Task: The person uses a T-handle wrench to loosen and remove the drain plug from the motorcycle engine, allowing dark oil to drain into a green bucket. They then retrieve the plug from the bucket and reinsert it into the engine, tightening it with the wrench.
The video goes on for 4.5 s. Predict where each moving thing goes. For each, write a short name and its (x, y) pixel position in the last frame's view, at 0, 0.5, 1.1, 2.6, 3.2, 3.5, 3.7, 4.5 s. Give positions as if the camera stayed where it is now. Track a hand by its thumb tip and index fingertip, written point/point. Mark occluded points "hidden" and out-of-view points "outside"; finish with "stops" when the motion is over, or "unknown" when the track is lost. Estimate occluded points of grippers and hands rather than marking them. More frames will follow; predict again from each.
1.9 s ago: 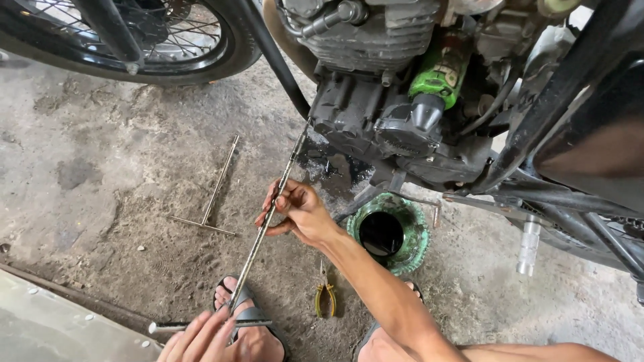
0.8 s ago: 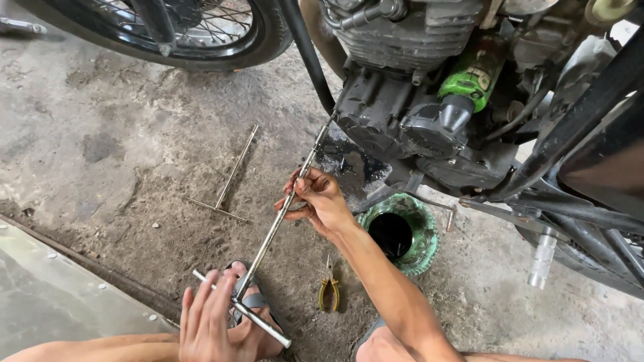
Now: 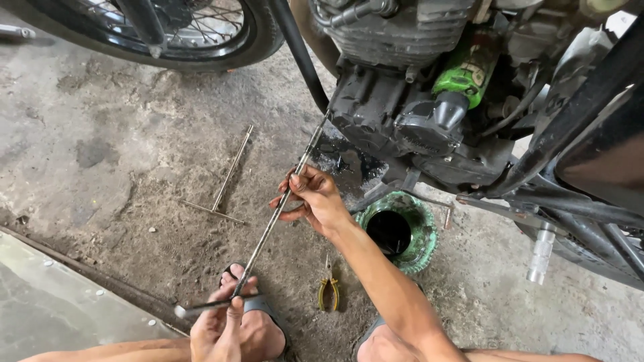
large steel T-handle socket wrench: (275, 216) (275, 214) (277, 212) (282, 263) (267, 265) (276, 208) (284, 205) (270, 221)
left hand: (238, 297)/(242, 283) (223, 309)/(241, 304) (217, 302)/(264, 291) (268, 260)/(264, 238) (233, 260)/(233, 225) (276, 199)/(258, 168) (300, 268)/(275, 229) (264, 332)/(255, 297)
right hand: (288, 179)/(288, 181) (288, 177)/(288, 180) (290, 177)/(291, 176) (271, 184)/(262, 192) (290, 235)/(267, 224) (283, 230)/(276, 228) (277, 215)/(271, 215) (272, 224)/(267, 219)

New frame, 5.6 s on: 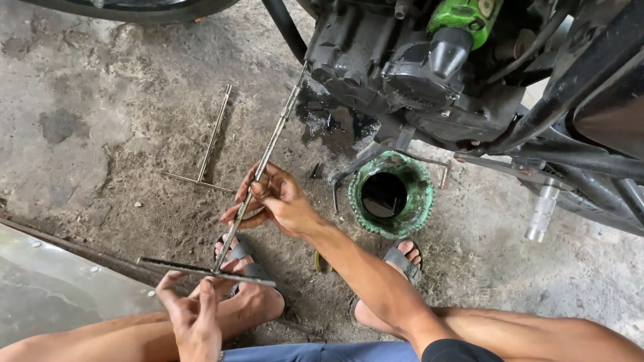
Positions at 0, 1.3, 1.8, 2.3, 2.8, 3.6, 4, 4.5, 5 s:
large steel T-handle socket wrench: (252, 191) (230, 208) (263, 217) (467, 285) (419, 267) (419, 281) (420, 286) (433, 294) (432, 294)
left hand: (207, 284)/(186, 276) (186, 290)/(178, 274) (198, 118)/(199, 115) (279, 133)/(263, 123) (285, 142)/(276, 126) (308, 175)/(309, 155) (314, 173)/(306, 165) (307, 179)/(307, 166) (312, 176)/(311, 165)
right hand: (251, 190)/(243, 180) (225, 213)/(222, 210) (302, 249)/(280, 221) (451, 315)/(452, 288) (436, 270)/(412, 269) (428, 286)/(414, 285) (436, 287)/(423, 294) (452, 295)/(429, 296) (449, 296)/(430, 301)

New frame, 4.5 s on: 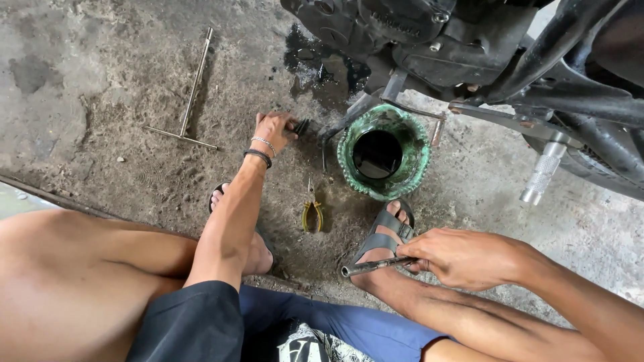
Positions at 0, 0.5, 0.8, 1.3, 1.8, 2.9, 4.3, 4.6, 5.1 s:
large steel T-handle socket wrench: (408, 260) (406, 260) (402, 260) (394, 258) (393, 258) (391, 263) (398, 262) (404, 260) (397, 264)
bunch of small dark bolts: (300, 128) (302, 124) (305, 123) (310, 131) (316, 141) hidden hidden (372, 149) (294, 124)
left hand: (295, 138)/(295, 123) (300, 134)/(299, 123) (309, 126)/(294, 124) (309, 128)/(307, 127) (326, 140)/(319, 143) (375, 155)/(378, 154) (386, 158)/(385, 160) (384, 154)/(383, 145) (299, 119)/(291, 116)
right hand: (427, 262)/(404, 263) (423, 263)/(404, 267) (415, 263)/(401, 271) (416, 259)/(400, 267) (415, 250)/(402, 259) (414, 258)/(409, 270) (419, 260)/(411, 270) (422, 259)/(417, 270) (412, 265)/(415, 279)

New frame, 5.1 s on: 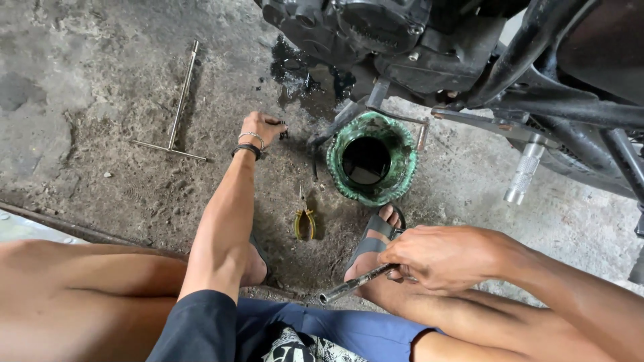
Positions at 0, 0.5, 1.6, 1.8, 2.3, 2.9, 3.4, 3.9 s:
large steel T-handle socket wrench: (387, 267) (387, 265) (387, 256) (399, 243) (380, 206) (376, 189) (380, 180) (370, 162)
left hand: (288, 127)/(279, 124) (285, 121)/(279, 121) (286, 119)/(277, 111) (303, 139)/(296, 137) (313, 143)/(312, 145) (308, 114)/(313, 116) (273, 123)/(273, 126) (321, 131)/(326, 128)
right hand: (402, 268)/(406, 281) (402, 270)/(406, 279) (396, 262)/(401, 272) (386, 256)/(394, 264) (376, 211)/(375, 220) (372, 189)/(375, 208) (371, 181)/(378, 205) (363, 180)/(358, 182)

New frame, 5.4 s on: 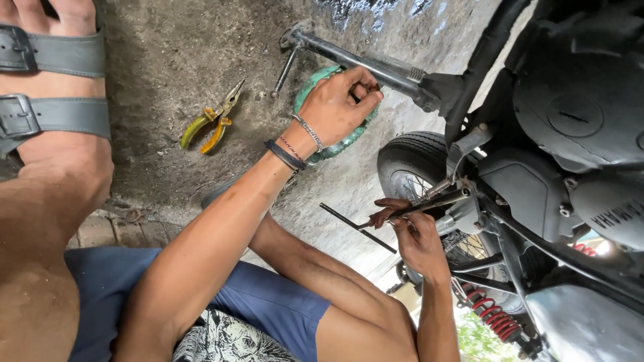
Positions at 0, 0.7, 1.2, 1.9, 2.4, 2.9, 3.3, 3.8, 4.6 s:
large steel T-handle socket wrench: (408, 211) (402, 242) (403, 257) (370, 216) (399, 201) (412, 202) (391, 191) (394, 190) (402, 200)
left hand: (379, 97)/(373, 95) (398, 162)/(395, 156) (406, 187)/(405, 176) (419, 249)/(404, 205) (430, 243)/(406, 194) (421, 245)/(393, 198) (386, 240)/(355, 216) (329, 296)/(334, 230) (326, 265)/(343, 251)
right hand: (395, 217)/(382, 222) (398, 251)/(392, 261) (393, 271)/(377, 280) (373, 215)/(354, 222) (403, 206)/(379, 194) (409, 203)/(381, 187) (396, 188)/(374, 166) (401, 181)/(390, 193) (420, 184)/(396, 180)

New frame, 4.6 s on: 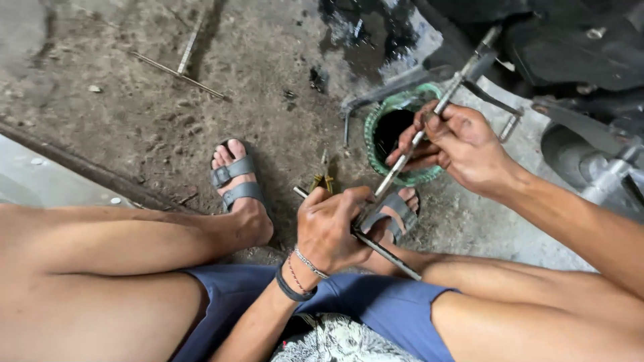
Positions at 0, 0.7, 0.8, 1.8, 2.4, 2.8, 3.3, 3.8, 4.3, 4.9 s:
large steel T-handle socket wrench: (419, 138) (403, 131) (406, 129) (421, 135) (422, 136) (415, 134) (413, 136) (426, 135) stops
left hand: (387, 229)/(374, 198) (372, 222)/(349, 206) (371, 220)/(354, 194) (394, 220)/(368, 191) (387, 214)/(367, 193) (372, 206)/(365, 189) (348, 210)/(336, 227) (361, 214)/(338, 231) (367, 200)/(341, 228) (372, 197)/(343, 223)
right hand: (426, 116)/(415, 129) (415, 123)/(409, 130) (417, 124)/(409, 125) (421, 116)/(412, 124) (421, 197)/(414, 227) (378, 261)/(376, 264) (382, 261)/(374, 270) (399, 290)/(386, 264) (383, 297)/(392, 271) (386, 295)/(400, 271)

